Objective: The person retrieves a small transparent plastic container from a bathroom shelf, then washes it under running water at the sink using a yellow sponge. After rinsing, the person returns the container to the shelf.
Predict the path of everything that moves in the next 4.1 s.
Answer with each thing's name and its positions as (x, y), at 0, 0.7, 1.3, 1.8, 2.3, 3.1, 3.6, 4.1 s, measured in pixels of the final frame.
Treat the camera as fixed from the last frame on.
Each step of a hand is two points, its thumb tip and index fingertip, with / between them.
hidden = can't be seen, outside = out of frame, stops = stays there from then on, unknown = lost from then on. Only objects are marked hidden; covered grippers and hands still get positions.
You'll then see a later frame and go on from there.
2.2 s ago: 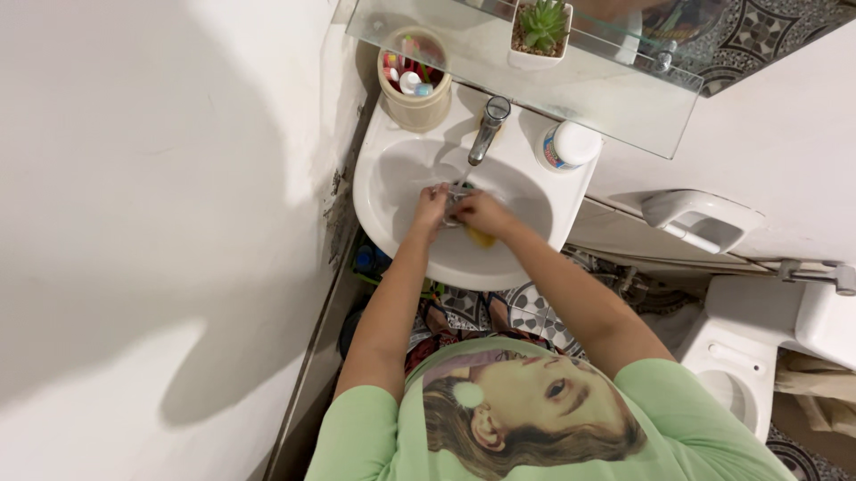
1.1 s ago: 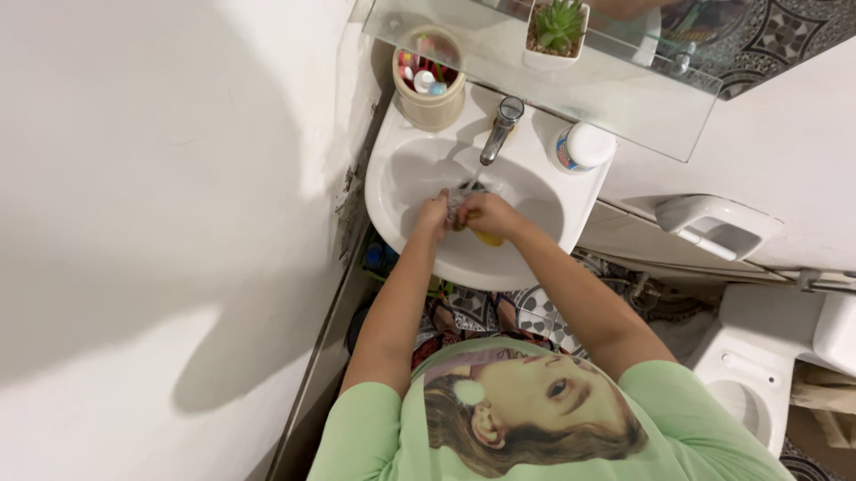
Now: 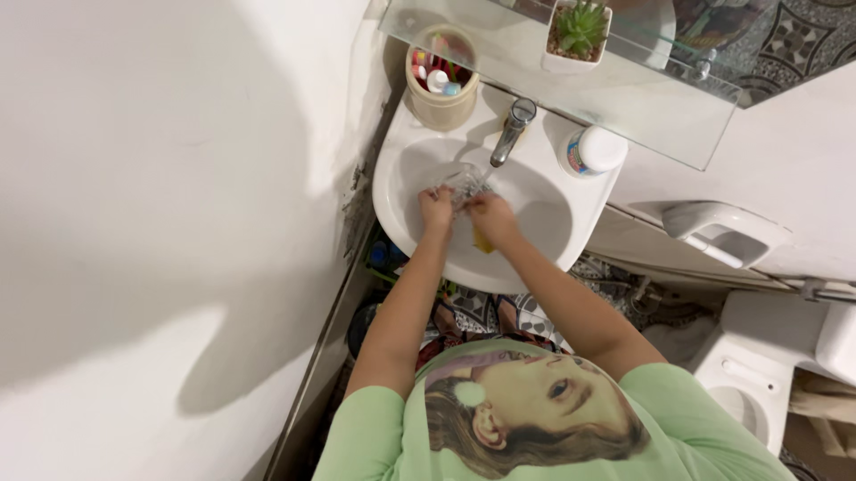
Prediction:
yellow sponge with green scourer: (481, 237) (488, 228) (481, 219) (462, 196) (475, 192) (477, 210) (468, 218) (475, 194)
left hand: (445, 185)/(437, 189) (464, 186)/(460, 186) (473, 166)/(451, 164) (450, 177)/(444, 174) (455, 179)/(447, 176) (448, 187)/(446, 184) (450, 176)/(449, 180) (456, 178)/(456, 182)
right hand: (468, 210)/(469, 206) (480, 198)/(481, 196) (478, 185)/(471, 178) (463, 198)/(455, 182) (474, 195)/(472, 186) (481, 212)/(474, 207) (470, 215)/(465, 211) (481, 196)/(475, 192)

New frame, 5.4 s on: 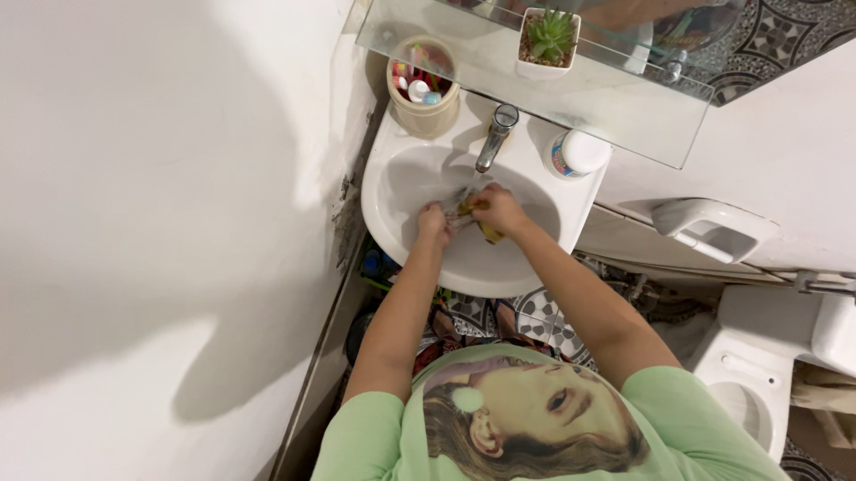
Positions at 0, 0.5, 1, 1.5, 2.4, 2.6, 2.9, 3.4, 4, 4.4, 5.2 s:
yellow sponge with green scourer: (481, 219) (470, 225) (474, 207) (478, 189) (479, 196) (456, 198) (458, 196) (481, 225) (476, 212) (493, 225) (497, 212)
left hand: (435, 198)/(439, 195) (429, 189)/(446, 188) (441, 191)/(452, 187) (460, 210)/(453, 203) (455, 216)/(451, 214) (454, 211)/(450, 213) (458, 206)/(453, 209) (463, 219)/(454, 209) (466, 218)/(457, 207) (465, 220)/(451, 211) (462, 211)/(454, 200)
right hand: (471, 216)/(465, 205) (462, 219)/(459, 211) (468, 230)/(461, 221) (485, 194)/(479, 183) (481, 192)/(479, 187) (465, 214)/(464, 207) (459, 213)/(459, 201) (466, 197)/(465, 197) (470, 180)/(469, 186) (474, 206)/(469, 203) (449, 208)/(451, 200)

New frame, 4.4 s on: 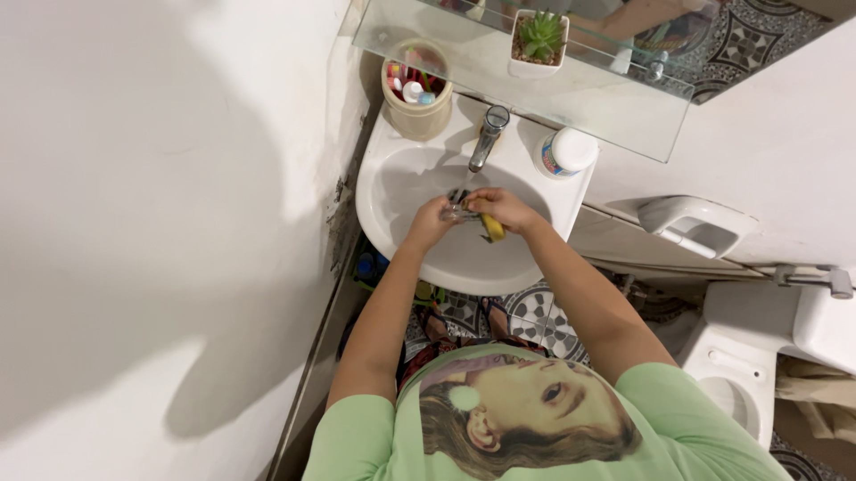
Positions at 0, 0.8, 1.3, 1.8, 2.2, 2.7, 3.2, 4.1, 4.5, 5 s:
small clear plastic container: (459, 210) (454, 210) (451, 209) (435, 207) (437, 203) (451, 202) (448, 209) (452, 207) stops
yellow sponge with green scourer: (490, 224) (494, 211) (467, 222) (445, 197) (453, 187) (485, 189) (447, 209) (444, 223) (454, 216) (458, 241)
left hand: (462, 220)/(448, 211) (459, 211)/(451, 201) (457, 210)/(455, 197) (429, 194)/(426, 197) (435, 197)/(428, 196) (418, 185)/(428, 196) (444, 218)/(435, 196) (440, 205)/(450, 192) (446, 205)/(451, 197) (450, 213)/(443, 197)
right hand: (471, 206)/(465, 203) (446, 208)/(447, 200) (461, 192)/(460, 185) (457, 211)/(450, 194) (455, 197)/(459, 180) (496, 168)/(485, 168) (459, 218)/(452, 210) (450, 232)/(445, 229) (459, 214)/(452, 210) (463, 247)/(459, 245)

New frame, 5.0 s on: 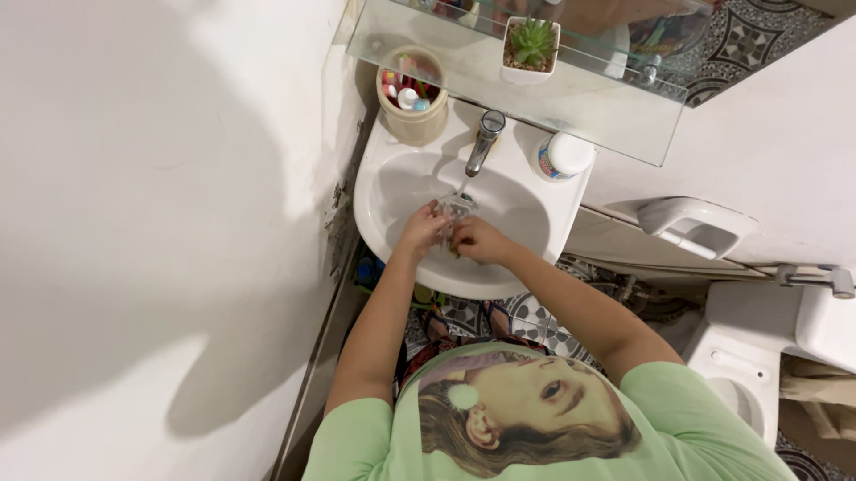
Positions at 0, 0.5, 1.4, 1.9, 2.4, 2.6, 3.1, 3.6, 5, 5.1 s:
small clear plastic container: (453, 216) (446, 214) (437, 205) (435, 210) (434, 211) (435, 205) (444, 212) (444, 202) (455, 217) (455, 215)
yellow sponge with green scourer: (456, 246) (454, 204) (458, 198) (450, 206) (474, 200) (451, 215) (465, 213) (460, 208) (490, 226) (486, 215)
right hand: (460, 251)/(457, 250) (455, 202)/(449, 190) (457, 197)/(451, 182) (448, 205)/(446, 189) (471, 198)/(471, 190) (456, 213)/(448, 202) (466, 192)/(467, 186) (461, 195)/(459, 193) (472, 209)/(463, 207) (475, 200)/(469, 194)

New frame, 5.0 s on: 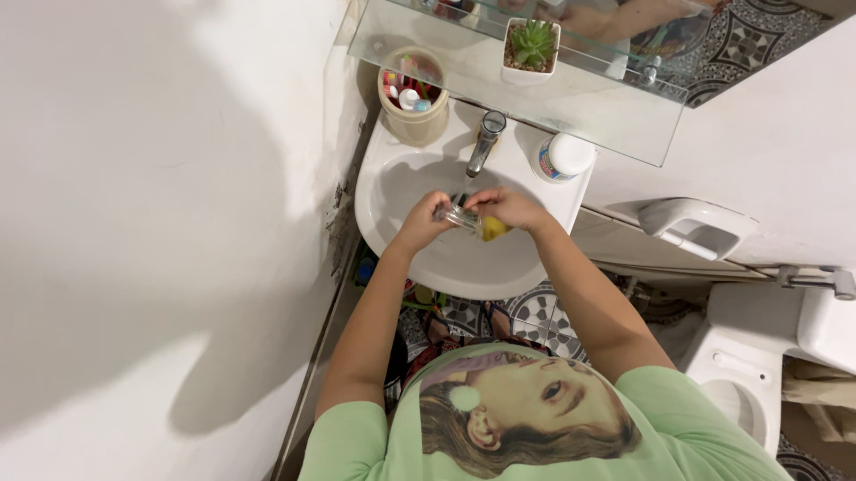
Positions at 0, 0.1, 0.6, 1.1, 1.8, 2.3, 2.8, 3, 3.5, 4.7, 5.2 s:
small clear plastic container: (457, 216) (458, 215) (448, 208) (455, 206) (457, 204) (457, 202) (456, 200) (451, 200) (441, 201) (449, 225) (450, 232)
yellow sponge with green scourer: (492, 226) (488, 215) (462, 229) (479, 227) (471, 227) (466, 213) (468, 213) (464, 215) (455, 221) (467, 221) (467, 227)
left hand: (459, 222)/(446, 208) (458, 220)/(448, 209) (453, 207)/(447, 206) (453, 204)/(449, 205) (454, 196)/(455, 196) (464, 193)/(458, 192) (455, 203)/(452, 196) (448, 204)/(443, 201) (433, 201)/(426, 198) (439, 215)/(438, 203) (441, 221)/(439, 210)
right hand: (474, 209)/(465, 206) (477, 200)/(471, 194) (461, 209)/(459, 205) (467, 205)/(468, 198) (468, 200)/(469, 192) (467, 198)/(465, 192) (472, 185)/(469, 179) (460, 212)/(450, 198) (455, 199)/(461, 179) (452, 203)/(455, 201) (456, 212)/(462, 205)

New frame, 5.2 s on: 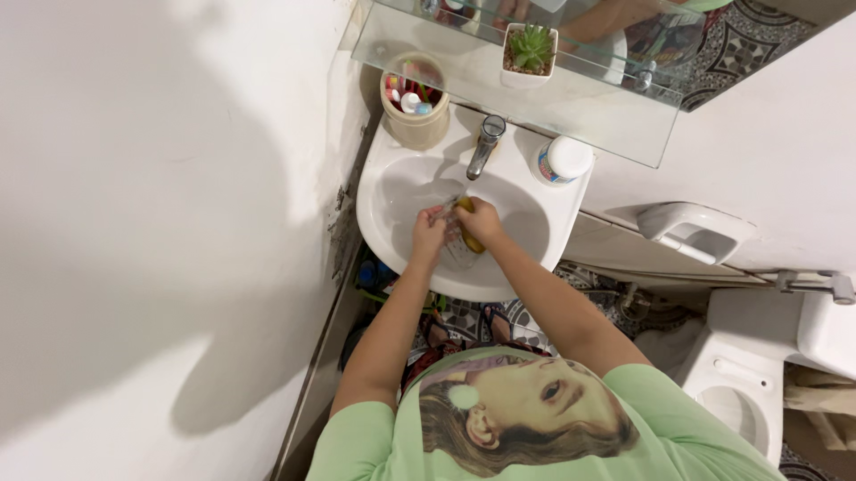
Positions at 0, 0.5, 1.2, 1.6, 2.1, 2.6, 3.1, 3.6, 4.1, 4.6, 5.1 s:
small clear plastic container: (452, 230) (443, 226) (446, 227) (457, 224) (457, 225) (464, 212) (478, 195) (483, 192) (482, 204) (466, 215) (455, 211)
yellow sponge with green scourer: (469, 226) (480, 237) (481, 232) (479, 215) (482, 221) (491, 211) (511, 196) (513, 202) (513, 205) (497, 218) (489, 225)
left hand: (443, 220)/(441, 208) (429, 214)/(424, 203) (425, 203)/(421, 196) (440, 206)/(441, 201) (441, 207)/(442, 200) (449, 193)/(450, 187) (461, 181)/(461, 173) (465, 172)/(462, 167) (459, 183)/(456, 177) (447, 194)/(444, 184) (433, 192)/(430, 185)
right hand: (459, 211)/(465, 203) (464, 231)/(459, 208) (468, 212)/(454, 193) (463, 186)/(456, 184) (462, 201)/(458, 187) (470, 188)/(464, 177) (490, 177)/(482, 161) (490, 189)/(484, 172) (489, 182)/(483, 174) (472, 184)/(467, 179) (467, 190)/(466, 191)

